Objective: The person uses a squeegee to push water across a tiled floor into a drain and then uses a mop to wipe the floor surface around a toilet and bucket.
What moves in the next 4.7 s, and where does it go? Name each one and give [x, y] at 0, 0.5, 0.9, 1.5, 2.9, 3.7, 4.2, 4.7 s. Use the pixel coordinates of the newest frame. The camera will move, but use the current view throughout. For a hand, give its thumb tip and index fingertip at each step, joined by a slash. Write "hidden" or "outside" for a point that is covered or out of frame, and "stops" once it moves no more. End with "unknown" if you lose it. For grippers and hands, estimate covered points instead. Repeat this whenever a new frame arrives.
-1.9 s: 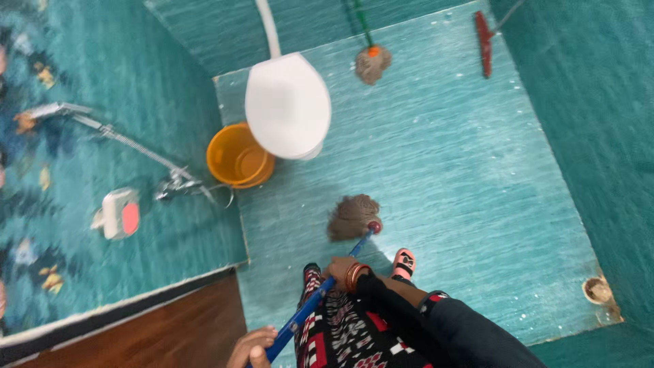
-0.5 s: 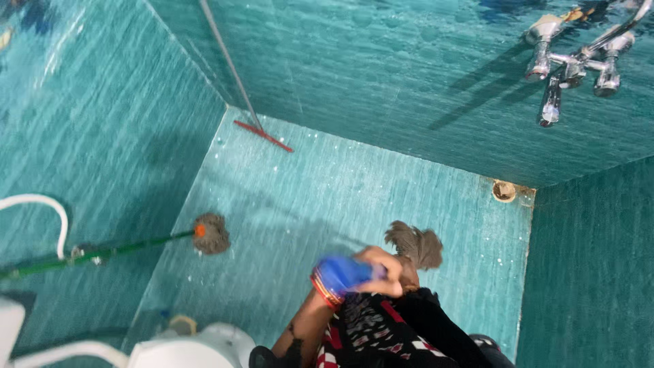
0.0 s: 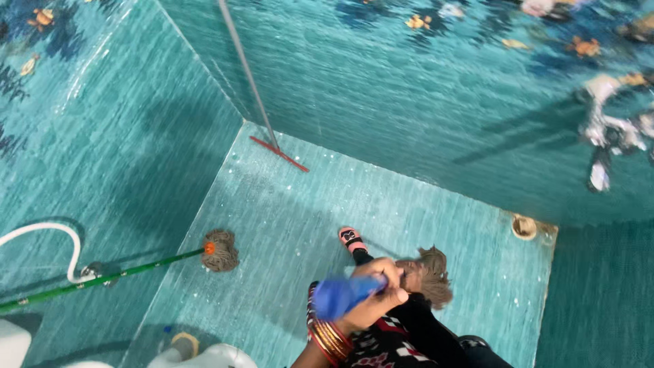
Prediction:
blue-handled string mop: [376, 282] [349, 191] [309, 190] [324, 237] outside outside outside outside
left hand: [410, 295]/[392, 286] [364, 219]/[344, 234] [336, 207]/[327, 224] [312, 275]/[309, 280] outside outside outside outside
right hand: [389, 259]/[393, 259] [344, 193]/[347, 193] [309, 208]/[310, 203] [329, 241]/[330, 237] outside [323, 355]/[319, 361] outside outside

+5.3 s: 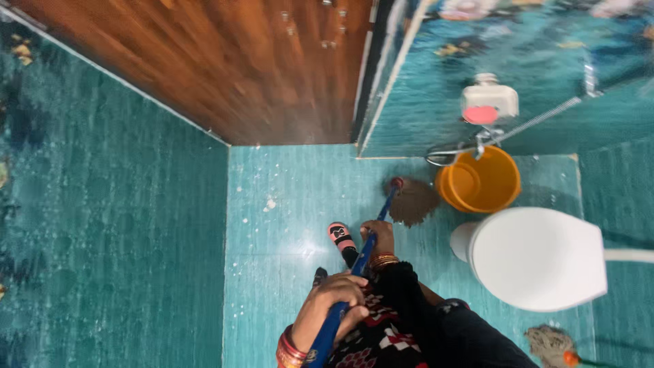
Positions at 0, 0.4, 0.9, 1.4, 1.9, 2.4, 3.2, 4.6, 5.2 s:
blue-handled string mop: [368, 247] [298, 237] [273, 289] [283, 298] [281, 300] [237, 259] [194, 356] [288, 345] [337, 338]
left hand: [368, 311]/[350, 313] [290, 295]/[284, 304] [247, 360]/[258, 363] [227, 362]/[240, 363] [233, 320]/[237, 322] [205, 317]/[202, 324] outside outside outside
right hand: [362, 230]/[363, 230] [297, 229]/[299, 230] [288, 287]/[279, 288] [298, 286]/[290, 284] [301, 280]/[301, 272] [253, 239]/[254, 240] [214, 338]/[211, 333] [300, 313]/[296, 311] [343, 306]/[348, 305]

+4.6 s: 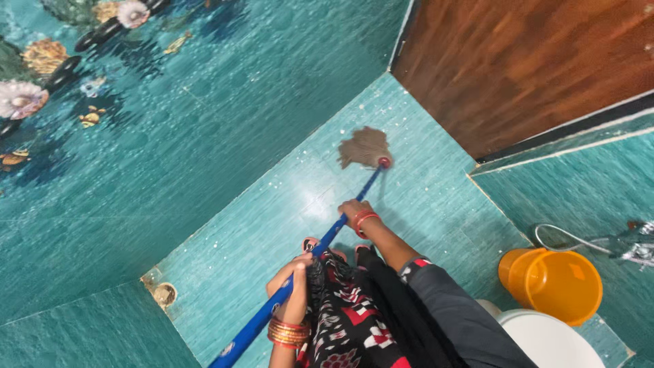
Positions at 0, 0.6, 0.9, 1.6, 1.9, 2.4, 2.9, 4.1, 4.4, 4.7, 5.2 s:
blue-handled string mop: [338, 225] [386, 255] [375, 259] [253, 312] [251, 310] [313, 313] [285, 330] outside outside outside [247, 339]
left hand: [298, 266]/[307, 264] [357, 250]/[362, 253] [359, 279]/[357, 290] outside outside [261, 340]/[266, 335] outside outside outside outside outside
right hand: [345, 220]/[342, 216] [387, 246]/[391, 250] [369, 244]/[373, 246] [262, 296]/[261, 293] [271, 296]/[265, 289] [334, 300]/[337, 296] [301, 305]/[306, 307] outside outside [316, 351]/[322, 347] [271, 294]/[277, 293]

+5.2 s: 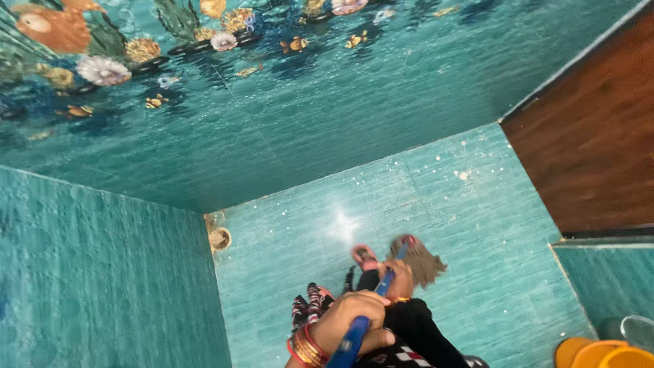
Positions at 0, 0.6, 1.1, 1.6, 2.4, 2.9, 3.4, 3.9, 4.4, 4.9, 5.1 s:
blue-handled string mop: [383, 286] [311, 241] [295, 281] [329, 270] [321, 362] outside outside outside outside outside outside
left hand: [394, 339]/[362, 331] [325, 283]/[322, 300] [320, 307]/[324, 314] [319, 317]/[326, 323] outside outside outside outside outside outside outside
right hand: [378, 264]/[383, 266] [305, 241]/[307, 238] [299, 285]/[297, 283] [336, 273]/[330, 268] [319, 329]/[320, 325] outside outside [429, 347]/[426, 344] outside outside outside

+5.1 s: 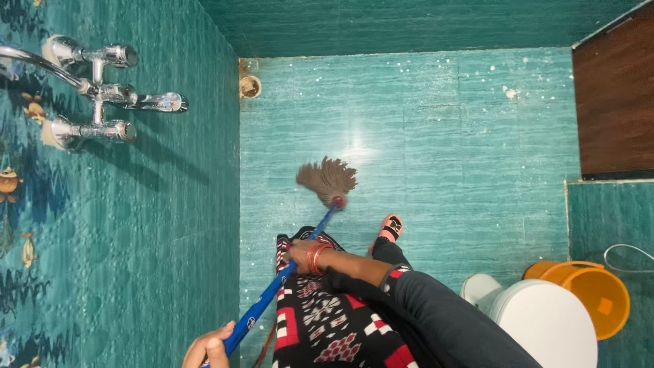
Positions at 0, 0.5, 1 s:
blue-handled string mop: [286, 272] [369, 240] [478, 223]
left hand: [217, 335]/[227, 334] [313, 267]/[323, 267] [490, 207]/[484, 210]
right hand: [295, 270]/[293, 264] [371, 241]/[368, 233] [462, 225]/[467, 223]

